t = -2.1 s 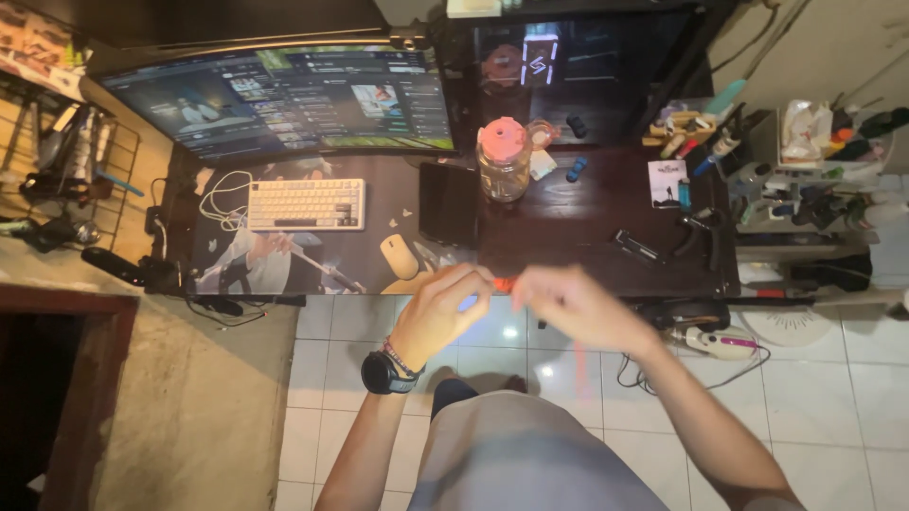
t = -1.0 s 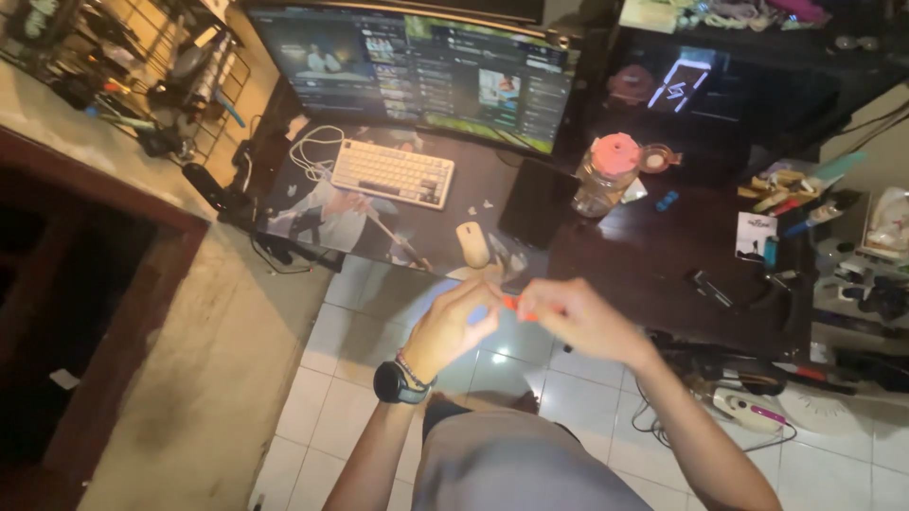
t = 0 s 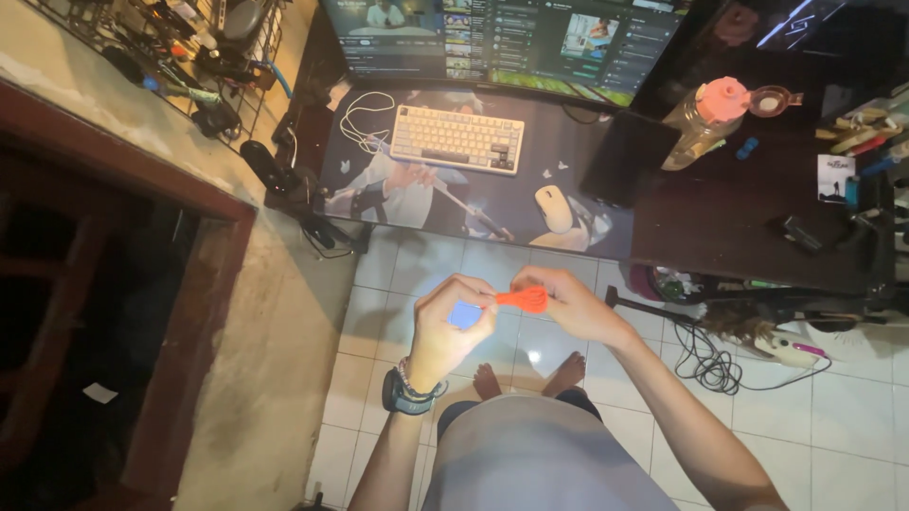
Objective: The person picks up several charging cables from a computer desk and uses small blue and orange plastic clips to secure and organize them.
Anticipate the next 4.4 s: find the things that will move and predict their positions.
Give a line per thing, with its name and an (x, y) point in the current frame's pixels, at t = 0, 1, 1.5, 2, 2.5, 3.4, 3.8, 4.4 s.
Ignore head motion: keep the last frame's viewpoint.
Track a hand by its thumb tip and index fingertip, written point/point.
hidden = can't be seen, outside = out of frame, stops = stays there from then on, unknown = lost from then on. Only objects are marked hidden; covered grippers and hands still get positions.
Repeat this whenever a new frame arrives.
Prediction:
orange charging cable: (523, 299) (531, 312) (525, 296) (528, 276) (546, 290) (541, 263) (548, 293) (531, 264)
left hand: (496, 309)/(486, 304) (497, 311)/(492, 302) (497, 299)/(507, 286) (501, 283)/(510, 268) (518, 294)/(532, 281) (530, 270)/(534, 260) (533, 289)/(545, 283) (514, 267)/(530, 274)
right hand: (522, 292)/(517, 298) (538, 267)/(534, 277) (544, 279)/(541, 293) (530, 320)/(529, 328) (556, 260)/(552, 275) (560, 301)/(550, 284) (572, 253)/(567, 250) (558, 282)/(561, 279)

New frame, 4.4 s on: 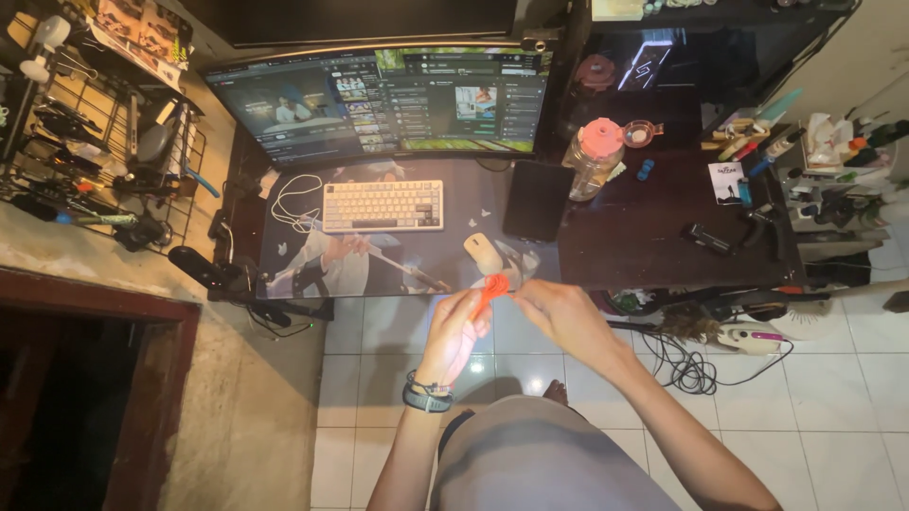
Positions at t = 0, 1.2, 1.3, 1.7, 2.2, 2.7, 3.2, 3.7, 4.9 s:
orange charging cable: (491, 290) (508, 298) (509, 297) (520, 289) (513, 290) (518, 283) (518, 285) (515, 285) (527, 289)
left hand: (477, 296)/(493, 299) (517, 301)/(516, 286) (517, 300)/(517, 287) (517, 295)/(523, 282) (517, 294)/(508, 280) (520, 291)/(523, 271) (523, 291)/(525, 275) (524, 291)/(523, 269) (526, 299)/(525, 286)
right hand: (519, 302)/(522, 299) (523, 298)/(525, 289) (524, 296)/(529, 287) (527, 292)/(530, 285) (528, 289)/(527, 285) (531, 281)/(534, 278) (533, 283)/(530, 276) (534, 278)/(535, 277) (533, 279)/(540, 281)

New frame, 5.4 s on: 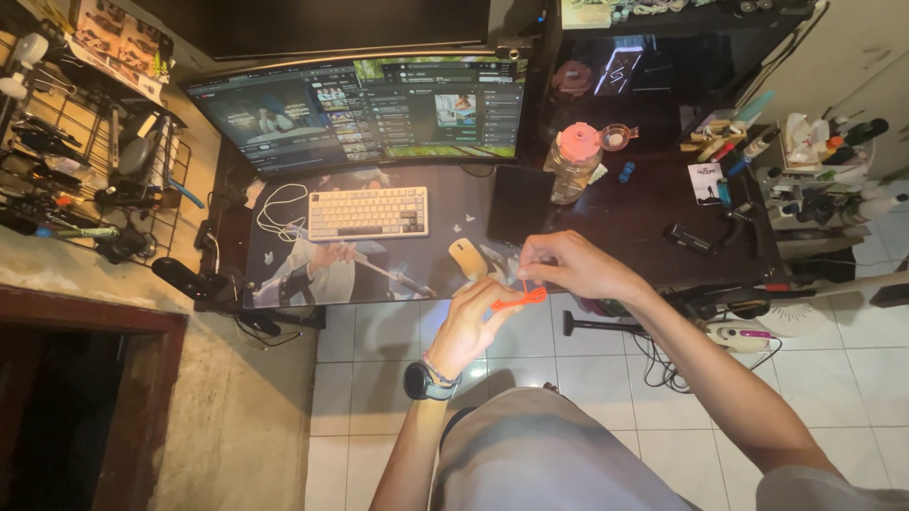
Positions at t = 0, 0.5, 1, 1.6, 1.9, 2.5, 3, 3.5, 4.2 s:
orange charging cable: (523, 298) (522, 294) (534, 292) (568, 261) (581, 245) (607, 171) outside outside outside
left hand: (519, 310)/(514, 298) (519, 307)/(512, 293) (528, 307)/(523, 297) (563, 277)/(560, 261) (576, 261)/(571, 251) (575, 200)/(581, 196) (560, 83)/(571, 101) (540, 118)/(550, 126) (386, 313)/(420, 279)
right hand: (520, 273)/(528, 272) (520, 269)/(523, 274) (532, 264)/(530, 274) (576, 266)/(569, 262) (585, 265)/(582, 254) (614, 183)/(612, 181) outside outside (458, 300)/(451, 275)

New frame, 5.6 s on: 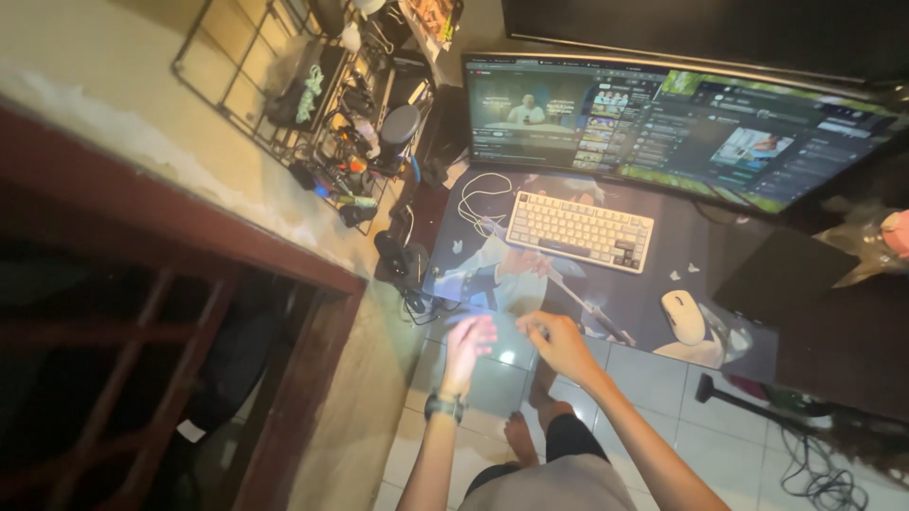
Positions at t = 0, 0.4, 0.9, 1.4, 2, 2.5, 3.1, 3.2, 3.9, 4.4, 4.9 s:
pale mint-green charging cable: (484, 204) (484, 204) (475, 225) (480, 261) (645, 408) (690, 413) (897, 460) outside outside outside outside
left hand: (480, 324)/(490, 320) (481, 250)/(483, 246) (476, 249)/(479, 249) (470, 286)/(468, 293) (627, 432)/(636, 434) (682, 427)/(690, 448) (875, 413)/(878, 405) outside outside outside outside
right hand: (531, 329)/(520, 324) (509, 305)/(499, 299) (507, 302)/(498, 297) (507, 309)/(502, 307) (669, 399)/(656, 389) (723, 424)/(706, 411) outside/(901, 486) outside outside outside outside

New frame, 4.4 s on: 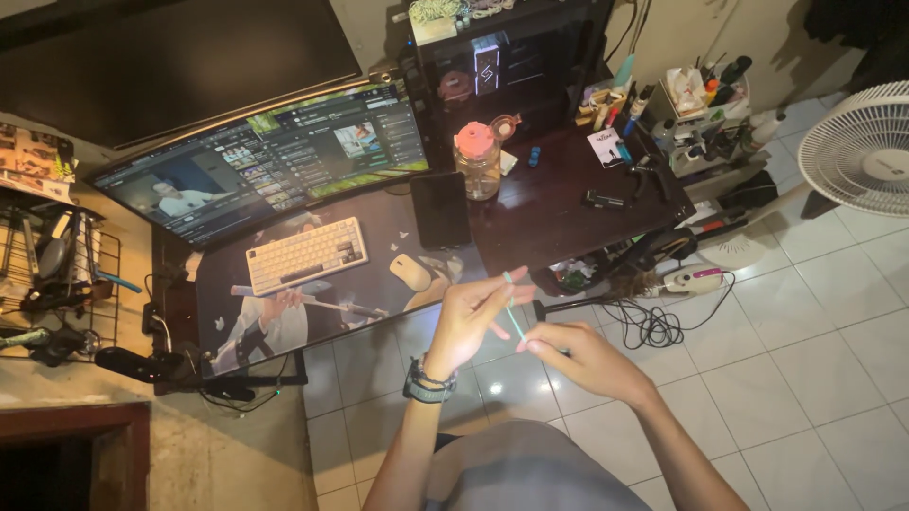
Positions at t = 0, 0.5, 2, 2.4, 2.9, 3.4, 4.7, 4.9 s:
pale mint-green charging cable: (513, 312) (533, 327) (439, 312) (362, 288) (396, 326) (391, 292) (519, 288) (522, 290)
left hand: (505, 290)/(522, 277) (525, 337)/(546, 338) (432, 324)/(446, 323) (357, 290)/(370, 273) (377, 329)/(406, 338) (391, 301)/(397, 281) (514, 299)/(528, 299) (519, 304)/(529, 309)
right hand: (534, 344)/(526, 346) (542, 303)/(544, 308) (452, 299)/(451, 303) (402, 329)/(404, 341) (423, 301)/(425, 314) (421, 330)/(418, 338) (531, 307)/(516, 296) (529, 301)/(519, 298)

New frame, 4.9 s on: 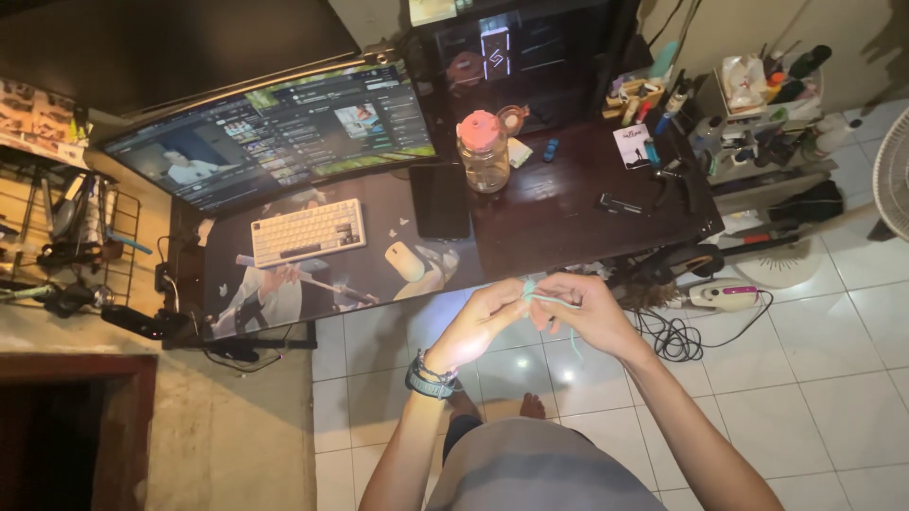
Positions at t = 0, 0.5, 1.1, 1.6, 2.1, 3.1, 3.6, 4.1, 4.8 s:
pale mint-green charging cable: (531, 291) (522, 285) (517, 291) (517, 280) (521, 284) (520, 277) (528, 279) (550, 270) (549, 273)
left hand: (524, 306)/(536, 312) (518, 297)/(534, 293) (496, 271)/(513, 288) (505, 283)/(519, 296) (500, 279)/(511, 291) (502, 283)/(507, 249) (515, 282)/(521, 273) (518, 279)/(521, 263) (515, 284)/(520, 265)
right hand: (539, 302)/(530, 297) (542, 307)/(536, 285) (534, 348)/(534, 338) (529, 290)/(525, 279) (535, 276)/(527, 276) (539, 275)/(552, 301) (540, 272)/(544, 295) (532, 271)/(522, 257) (537, 267)/(532, 261)

